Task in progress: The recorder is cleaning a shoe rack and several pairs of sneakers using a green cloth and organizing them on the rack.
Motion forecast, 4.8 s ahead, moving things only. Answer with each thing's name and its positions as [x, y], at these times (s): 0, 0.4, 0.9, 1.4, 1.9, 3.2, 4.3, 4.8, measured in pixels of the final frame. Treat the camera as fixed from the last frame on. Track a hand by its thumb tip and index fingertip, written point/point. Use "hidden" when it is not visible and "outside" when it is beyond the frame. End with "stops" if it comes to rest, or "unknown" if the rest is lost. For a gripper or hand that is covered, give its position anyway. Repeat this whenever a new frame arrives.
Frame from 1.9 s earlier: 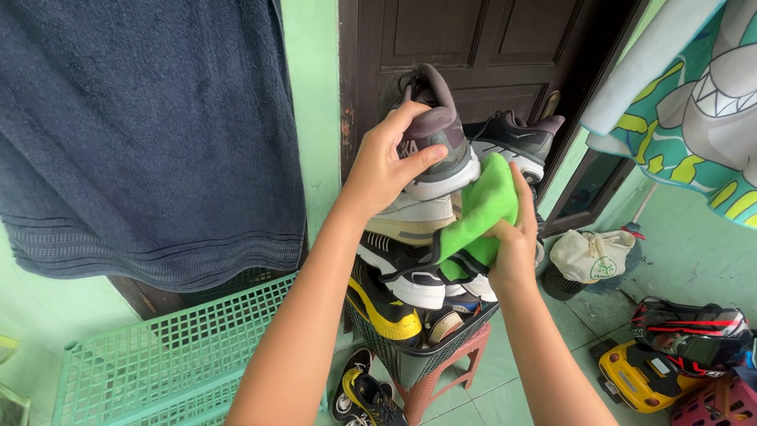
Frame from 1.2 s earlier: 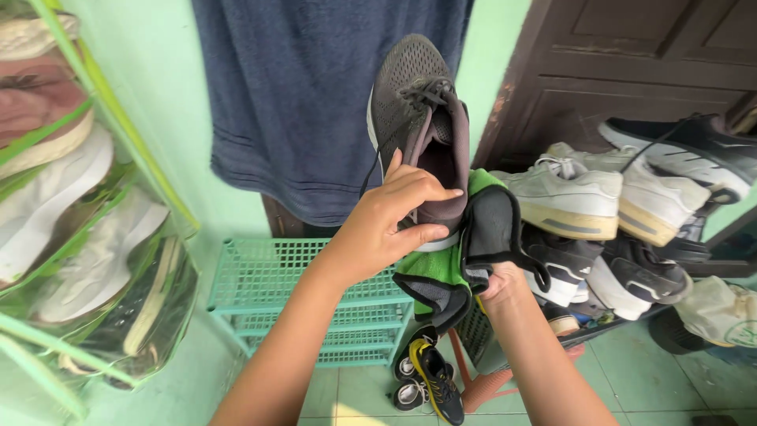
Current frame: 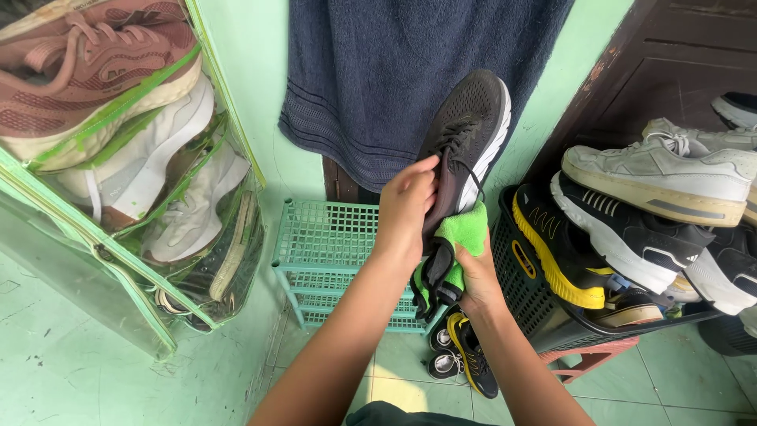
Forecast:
dark gray sneaker with white sole: [464, 144] [417, 153] [370, 200] [356, 206] [349, 217] stops
green cloth with black trim: [452, 253] [417, 252] [412, 239] [409, 226] [406, 227] [418, 222] stops
left hand: [427, 171]/[436, 157] [385, 182]/[383, 170] [359, 222]/[358, 214] [351, 232]/[348, 224] [354, 245]/[354, 238] [339, 237]/[338, 236] [359, 219]/[358, 216] [364, 219]/[364, 218]
right hand: [450, 239]/[465, 210] [412, 247]/[438, 211] [423, 238]/[440, 212] [416, 231]/[434, 207] [412, 243]/[416, 217] [391, 235]/[399, 244] [369, 226]/[370, 222] [367, 225]/[369, 222]

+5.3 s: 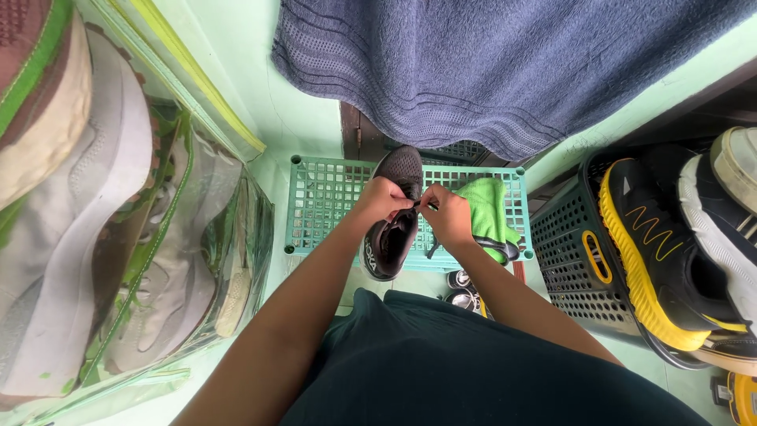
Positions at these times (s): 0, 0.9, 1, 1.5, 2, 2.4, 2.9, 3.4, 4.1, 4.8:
left hand: [411, 204]/[406, 203] [372, 195]/[372, 190] [375, 193]/[376, 187] [407, 158]/[407, 158] [537, 109]/[544, 112] outside outside outside outside outside
right hand: [420, 210]/[426, 203] [449, 216]/[453, 214] [452, 213]/[455, 213] [470, 196]/[468, 183] [563, 175]/[566, 150] outside outside outside outside outside

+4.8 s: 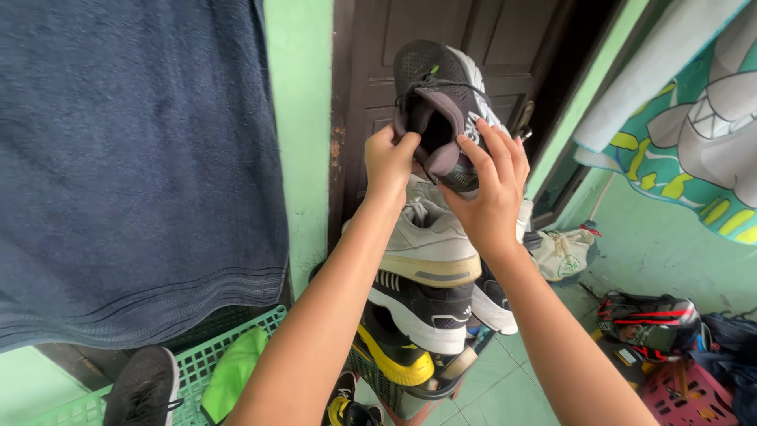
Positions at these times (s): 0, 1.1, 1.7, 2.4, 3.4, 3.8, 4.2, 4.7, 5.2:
dark gray sneaker with white sole: [142, 396] [142, 396] [142, 396] [142, 396] [142, 396] [142, 396] [142, 396] [142, 396] outside
dark gray sneaker with white sole: [444, 116] [172, 338] [212, 396] outside outside outside outside outside [214, 420]
left hand: [416, 135]/[422, 130] [140, 348]/[142, 334] [212, 387]/[199, 387] [176, 401]/[186, 402] [216, 413]/[222, 407] [218, 404]/[210, 407] [219, 405]/[224, 411] [196, 416]/[188, 414] outside/[153, 425]
right hand: [443, 186]/[462, 139] [225, 325]/[229, 327] [258, 365]/[257, 368] [242, 378]/[249, 388] [226, 418]/[228, 407] [226, 421]/[232, 406] outside/[225, 408] [259, 402]/[265, 400] outside/[266, 384]

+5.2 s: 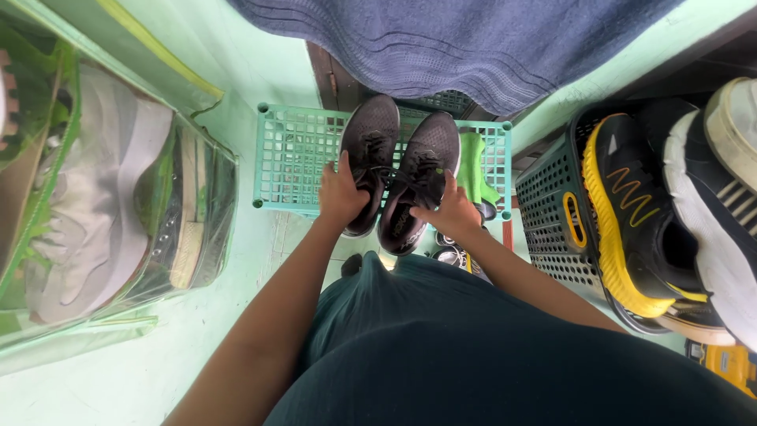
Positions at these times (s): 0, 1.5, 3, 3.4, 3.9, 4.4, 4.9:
dark gray sneaker with white sole: [368, 163] [325, 142] stops
dark gray sneaker with white sole: [420, 180] [383, 147] [374, 154] [380, 156] [383, 158] stops
green cloth with black trim: [475, 173] [475, 173] [393, 110] [385, 138] [408, 140] [388, 132] [380, 115]
left hand: [361, 190]/[341, 149] [320, 180]/[308, 156] [352, 181]/[357, 170] [353, 183]/[361, 170] [357, 184]/[362, 172] [357, 183]/[375, 165] [360, 182]/[377, 167]
right hand: [412, 211]/[448, 168] [419, 166]/[428, 139] [409, 134]/[409, 114] [403, 174]/[385, 152] [427, 171]/[407, 154] [409, 162]/[385, 147] [404, 152]/[373, 139]

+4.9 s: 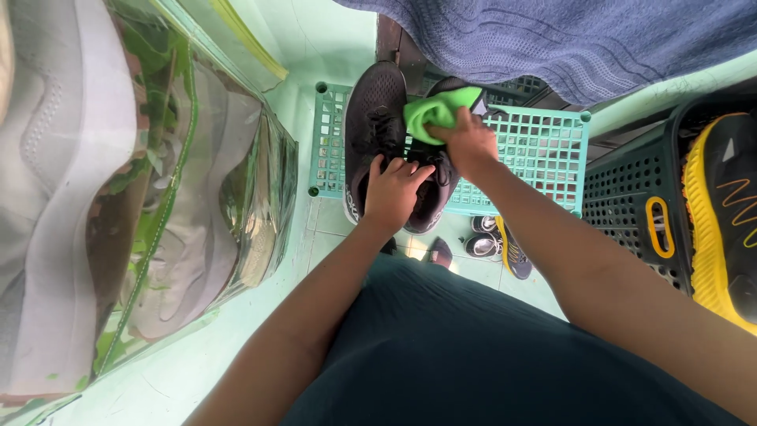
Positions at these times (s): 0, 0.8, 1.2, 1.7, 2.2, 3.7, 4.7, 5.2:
dark gray sneaker with white sole: [376, 137] [376, 137] [364, 135] [365, 144] [375, 133] [375, 142] [383, 163] [386, 193]
green cloth with black trim: [442, 114] [476, 141] [363, 127] [349, 120] [478, 70] [519, 145] [506, 170] [506, 170]
left hand: [409, 181]/[429, 166] [404, 188]/[424, 167] [373, 197]/[352, 164] [371, 196]/[357, 165] [374, 192]/[366, 152] [396, 201]/[421, 167] [365, 207]/[360, 187] [379, 237]/[369, 218]
right hand: [455, 147]/[421, 132] [469, 170]/[466, 141] [380, 154]/[353, 149] [364, 141]/[344, 145] [473, 101]/[471, 73] [511, 178]/[508, 155] [398, 215]/[428, 204] [421, 230]/[434, 225]

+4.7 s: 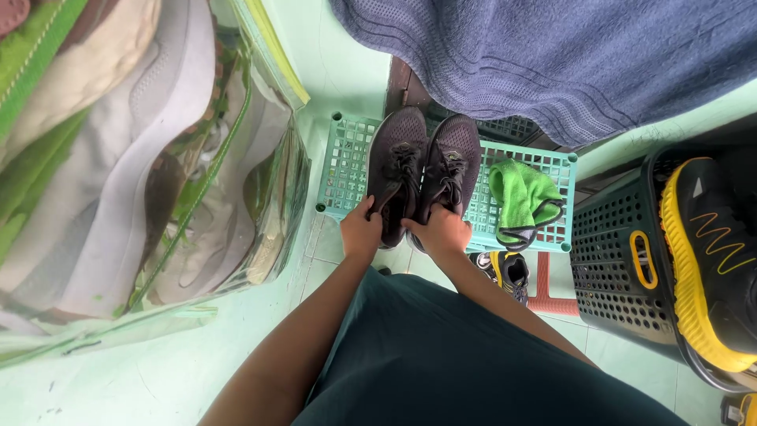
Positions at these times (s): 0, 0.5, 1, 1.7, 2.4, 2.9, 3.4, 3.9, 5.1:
dark gray sneaker with white sole: [395, 175] [394, 201] [393, 267] [376, 357] [358, 372] [348, 360] [350, 347] [337, 319] [356, 274]
dark gray sneaker with white sole: [448, 175] [449, 187] [445, 244] [425, 322] [402, 384] [395, 363] [390, 354] [372, 314] [382, 275]
left hand: [373, 213]/[371, 196] [382, 242]/[375, 224] [389, 300]/[378, 282] [394, 381]/[367, 358] [353, 378]/[335, 351] [359, 382]/[335, 353] [350, 362]/[334, 339] [345, 339]/[329, 320] [360, 292]/[348, 277]
right hand: [402, 225]/[432, 219] [422, 241]/[435, 238] [431, 297]/[445, 295] [414, 371]/[426, 364] outside/[364, 413] outside/[372, 412] [365, 419]/[364, 398] [361, 366]/[358, 356] [371, 309]/[372, 305]

